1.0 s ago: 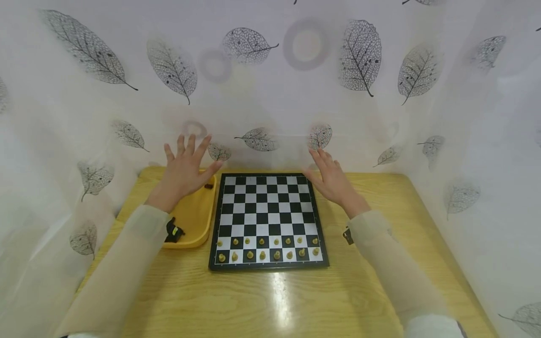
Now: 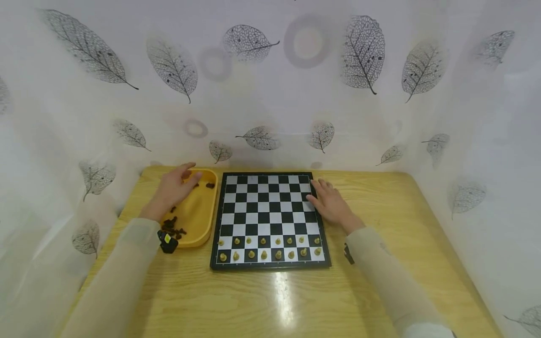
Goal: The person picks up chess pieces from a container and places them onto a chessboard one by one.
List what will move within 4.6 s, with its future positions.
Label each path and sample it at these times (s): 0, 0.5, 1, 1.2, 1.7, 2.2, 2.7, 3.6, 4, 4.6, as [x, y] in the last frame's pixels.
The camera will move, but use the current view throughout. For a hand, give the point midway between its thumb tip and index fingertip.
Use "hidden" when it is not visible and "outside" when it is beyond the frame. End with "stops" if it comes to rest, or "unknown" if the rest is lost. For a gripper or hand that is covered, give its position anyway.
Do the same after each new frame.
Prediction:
left hand: [197, 167] [199, 175] [205, 182] [206, 183] [207, 185] [211, 186] [211, 187] [211, 190] [209, 192] [208, 197]

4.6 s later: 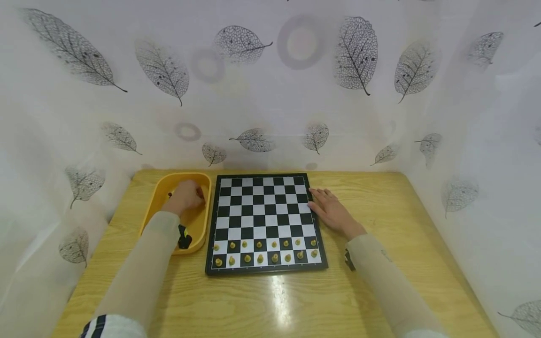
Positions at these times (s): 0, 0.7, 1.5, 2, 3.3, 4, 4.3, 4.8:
dark brown chess piece: [200, 192] [189, 174] [209, 167] [223, 168] [232, 176] stops
left hand: [202, 200] [196, 177] [218, 169] [230, 171] [237, 177] stops

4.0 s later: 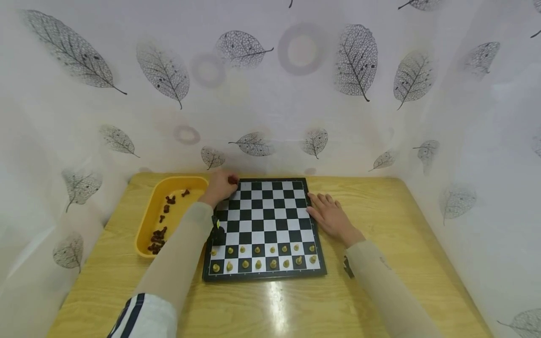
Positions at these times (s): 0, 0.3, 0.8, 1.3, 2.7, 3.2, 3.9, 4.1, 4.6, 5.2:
left hand: [237, 183] [237, 182] [236, 182] [237, 184] [235, 179] [202, 163] [184, 178] [183, 184] [182, 190] [184, 191]

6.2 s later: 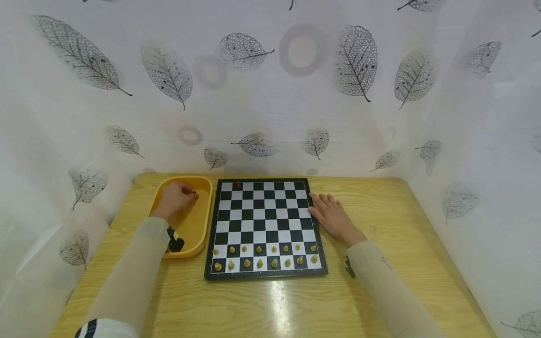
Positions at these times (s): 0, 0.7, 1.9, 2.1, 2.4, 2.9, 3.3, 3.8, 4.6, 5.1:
dark brown chess piece: [194, 194] [193, 190] [192, 192] [190, 190] [187, 183] [191, 178] [199, 174] [212, 174] [220, 177] [222, 179]
left hand: [194, 196] [196, 196] [194, 195] [193, 193] [194, 186] [198, 179] [205, 175] [217, 175] [225, 180] [226, 180]

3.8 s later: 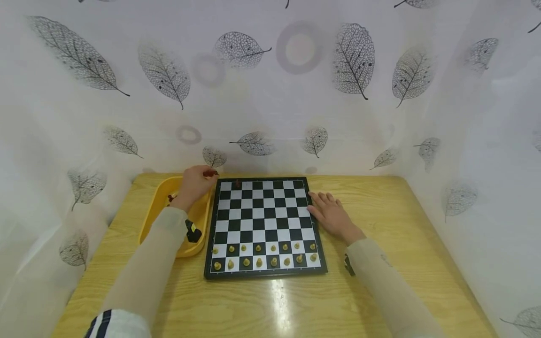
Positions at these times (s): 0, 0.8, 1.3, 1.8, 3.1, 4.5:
dark brown chess piece: [211, 174] [219, 177] [220, 178] [222, 180] [222, 181] [226, 185]
left hand: [216, 175] [223, 179] [224, 180] [225, 182] [224, 184] [181, 181]

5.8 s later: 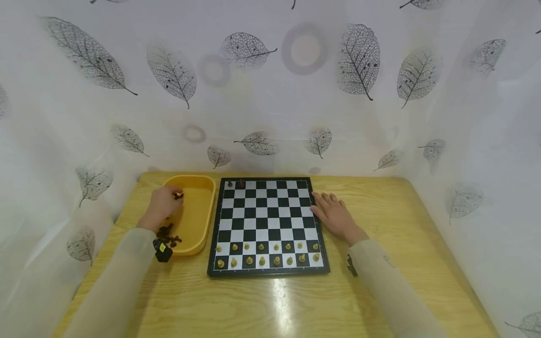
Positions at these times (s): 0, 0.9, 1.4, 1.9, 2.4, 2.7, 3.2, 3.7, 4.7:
dark brown chess piece: hidden hidden [181, 200] [181, 201] [183, 194] [186, 186] [204, 173] [229, 171] [266, 176]
left hand: [182, 194] [180, 200] [181, 203] [178, 207] [186, 196] [191, 187] [211, 173] [236, 171] [271, 179]

